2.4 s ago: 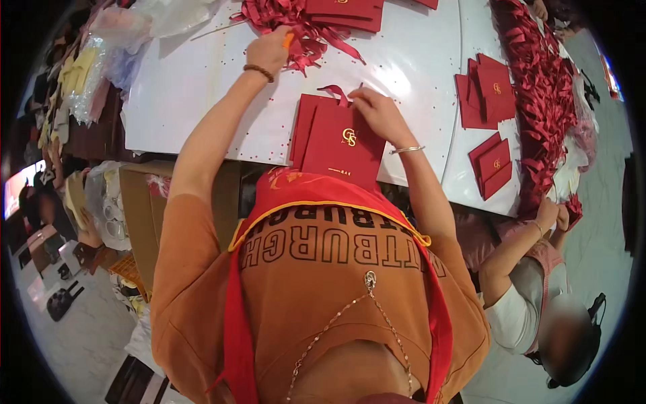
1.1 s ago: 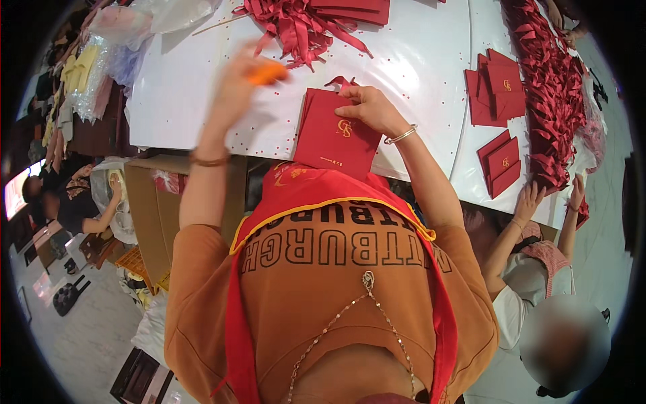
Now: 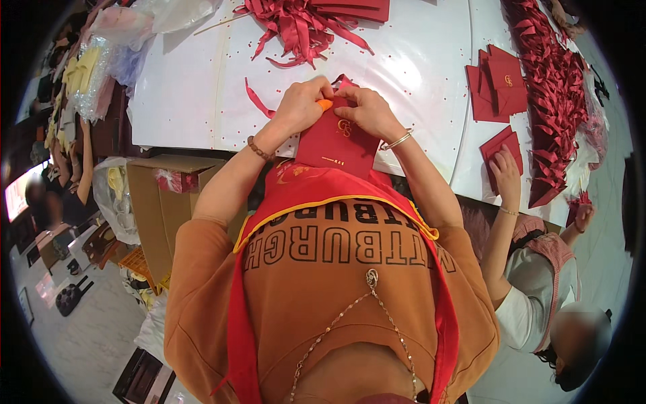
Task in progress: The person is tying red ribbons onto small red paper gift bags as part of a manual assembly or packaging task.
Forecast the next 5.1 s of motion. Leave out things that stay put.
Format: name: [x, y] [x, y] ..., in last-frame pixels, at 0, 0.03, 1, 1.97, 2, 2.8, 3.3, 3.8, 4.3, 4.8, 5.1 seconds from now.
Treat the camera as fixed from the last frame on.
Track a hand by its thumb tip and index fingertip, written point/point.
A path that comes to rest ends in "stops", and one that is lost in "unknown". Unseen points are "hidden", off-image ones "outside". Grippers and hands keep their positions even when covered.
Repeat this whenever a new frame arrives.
red paper gift bag: [339, 134] [339, 135] [328, 142] [334, 137] [335, 136] [337, 141] [336, 139] [333, 140] [331, 140] [330, 141] [324, 141]
red satin ribbon: [261, 104] [261, 104] [293, 119] [313, 115] [314, 116] [337, 90] [335, 94] [337, 92] [336, 92] [317, 145] [308, 145]
left hand: [328, 102]/[327, 94] [328, 102]/[327, 92] [324, 98]/[320, 100] [333, 95]/[326, 95] [333, 97]/[326, 96] [350, 110]/[351, 106] [349, 111]/[352, 105] [347, 113]/[353, 108] [349, 113]/[353, 105] [347, 109]/[349, 102] [343, 104]/[333, 106]
right hand: [337, 112]/[336, 97] [337, 113]/[336, 98] [328, 115]/[332, 108] [333, 114]/[337, 103] [338, 114]/[341, 101] [360, 120]/[362, 110] [361, 119]/[359, 109] [362, 116]/[358, 109] [360, 119]/[357, 114] [359, 119]/[357, 112] [351, 122]/[349, 113]

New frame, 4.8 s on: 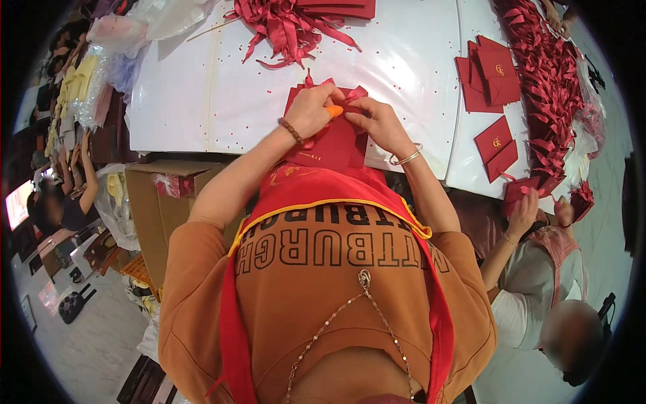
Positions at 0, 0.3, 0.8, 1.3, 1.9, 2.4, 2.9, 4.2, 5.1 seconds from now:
red paper gift bag: [318, 135] [312, 135] [309, 133] [308, 132] [307, 133] [295, 125] [251, 91] [175, 84] [175, 84]
red paper gift bag: [359, 146] [359, 146] [359, 146] [359, 146] [359, 146] [359, 146] [359, 146] [359, 146] [324, 125]
red satin ribbon: [307, 141] [298, 142] [303, 134] [303, 133] [299, 130] [299, 59] [278, 53] [166, 50] [166, 50]
left hand: [336, 105]/[338, 99] [332, 101]/[323, 104] [336, 73]/[332, 83] [303, 82]/[301, 72] [331, 83]/[327, 85] [282, 28]/[286, 29] [231, 79]/[221, 64] [310, 18]/[315, 11] [263, 108]/[262, 103]
right hand: [348, 115]/[347, 108] [340, 118]/[338, 109] [340, 118]/[339, 111] [341, 117]/[341, 109] [334, 114]/[335, 93] [316, 124]/[326, 82] [290, 72]/[296, 60] [319, 113]/[328, 93] [320, 114]/[335, 93]

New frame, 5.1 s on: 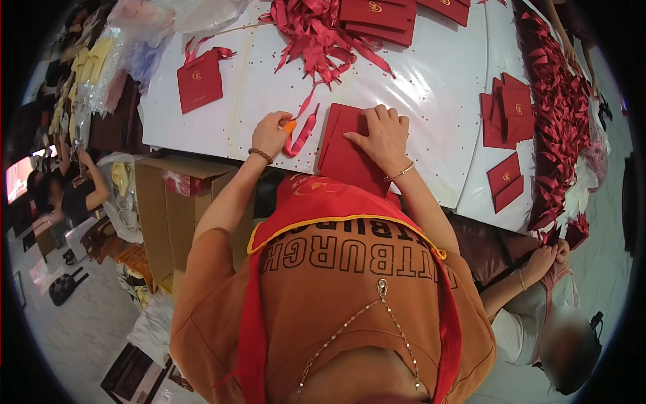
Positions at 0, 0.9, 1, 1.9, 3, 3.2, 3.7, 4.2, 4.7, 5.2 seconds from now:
red paper gift bag: [351, 146] [364, 156] [364, 156] [361, 160] [355, 165] [357, 160] [357, 158] [361, 159] [360, 163] [361, 166]
red satin ribbon: [299, 136] [312, 120] [322, 151] [296, 148] [310, 139] [319, 140] [321, 143] [338, 157] [339, 162] [347, 135]
left hand: [290, 121]/[289, 114] [326, 111]/[326, 107] [340, 120]/[343, 115] [345, 122]/[352, 111] [349, 117]/[345, 116] [346, 84]/[341, 88] [318, 112]/[314, 108] [353, 121]/[349, 117] [366, 134]/[367, 131] [371, 132]/[371, 126]
right hand: [350, 136]/[367, 117] [359, 133]/[365, 118] [359, 133]/[363, 118] [359, 131]/[356, 116] [354, 136]/[354, 130] [357, 133]/[357, 125] [360, 131]/[364, 120] [383, 135]/[389, 122] [378, 138]/[383, 132] [377, 137]/[381, 128]

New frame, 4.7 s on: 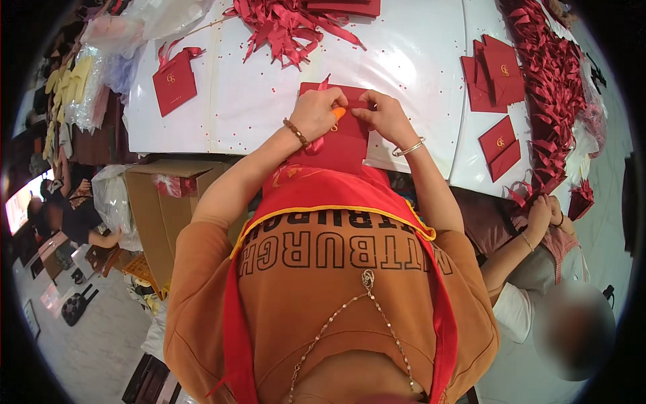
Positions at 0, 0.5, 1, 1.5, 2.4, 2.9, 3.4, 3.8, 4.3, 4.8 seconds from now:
red paper gift bag: [329, 136] [329, 140] [329, 138] [328, 140] [330, 141] [329, 141] [328, 139] [323, 141] [316, 140] [314, 136]
red satin ribbon: [316, 141] [321, 113] [314, 143] [320, 113] [324, 114] [332, 123] [334, 123] [336, 123] [307, 133] [322, 122]
left hand: [341, 110]/[342, 106] [346, 107]/[346, 101] [337, 107]/[338, 103] [343, 110]/[342, 106] [343, 111]/[345, 100] [344, 113]/[345, 103] [343, 112]/[346, 102] [345, 112]/[345, 104] [337, 97]/[330, 100] [340, 73]/[337, 78]
right hand: [355, 112]/[360, 105] [354, 111]/[358, 103] [355, 112]/[352, 104] [353, 112]/[352, 105] [355, 116]/[353, 106] [356, 117]/[355, 110] [355, 116]/[352, 104] [355, 118]/[359, 109] [347, 119]/[345, 109] [346, 119]/[345, 109]

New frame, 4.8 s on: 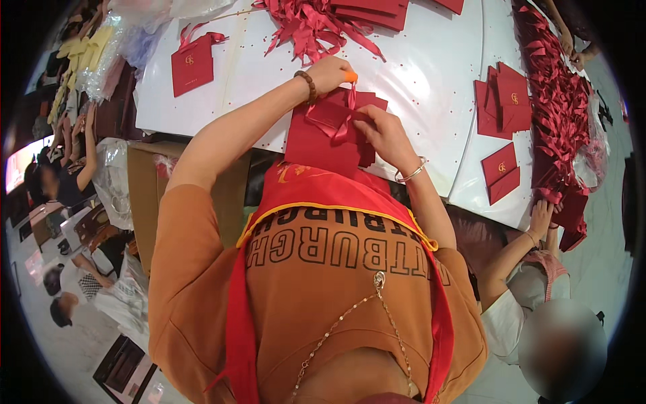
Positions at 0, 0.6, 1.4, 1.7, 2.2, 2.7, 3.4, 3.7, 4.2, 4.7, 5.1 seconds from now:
red paper gift bag: [324, 137] [327, 125] [343, 129] [343, 132] [344, 134] [342, 138] stops
red satin ribbon: [333, 125] [349, 56] [354, 72] [352, 74] [352, 78] stops
red satin ribbon: hidden hidden hidden [307, 47] [297, 75] [303, 73] stops
left hand: [357, 80]/[354, 84] [333, 23]/[343, 27] [318, 94]/[315, 89] [316, 69]/[321, 64] [289, 118]/[288, 116] [332, 110]/[334, 106] [335, 108]/[336, 104] [334, 106]/[335, 104] [333, 108]/[333, 106] [329, 109]/[330, 106] [327, 110]/[330, 107]
right hand: [358, 125]/[358, 115] [364, 125]/[364, 117] [361, 108]/[369, 93] [346, 120]/[355, 95] [345, 113]/[356, 98] [344, 111]/[342, 99] [344, 115]/[342, 101] stops

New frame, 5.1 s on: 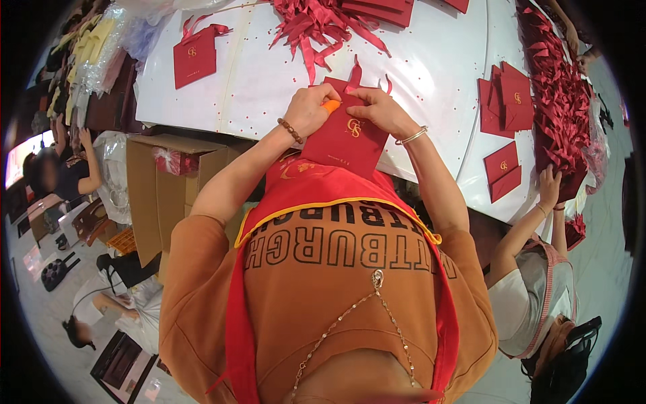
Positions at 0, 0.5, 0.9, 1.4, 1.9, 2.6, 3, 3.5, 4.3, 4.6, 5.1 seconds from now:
red satin ribbon: [310, 69] [308, 69] [312, 69] [313, 70] [315, 70] [316, 70] [315, 69] [315, 69] [317, 68] [313, 110] [314, 104]
left hand: [332, 103]/[335, 100] [333, 105]/[338, 94] [336, 103]/[341, 91] [337, 102]/[342, 87] [339, 107]/[343, 93] [339, 106]/[343, 89] [338, 104]/[341, 89] [334, 105]/[336, 102] [344, 103]/[342, 94] [337, 96]/[332, 99] [339, 50]/[333, 51]

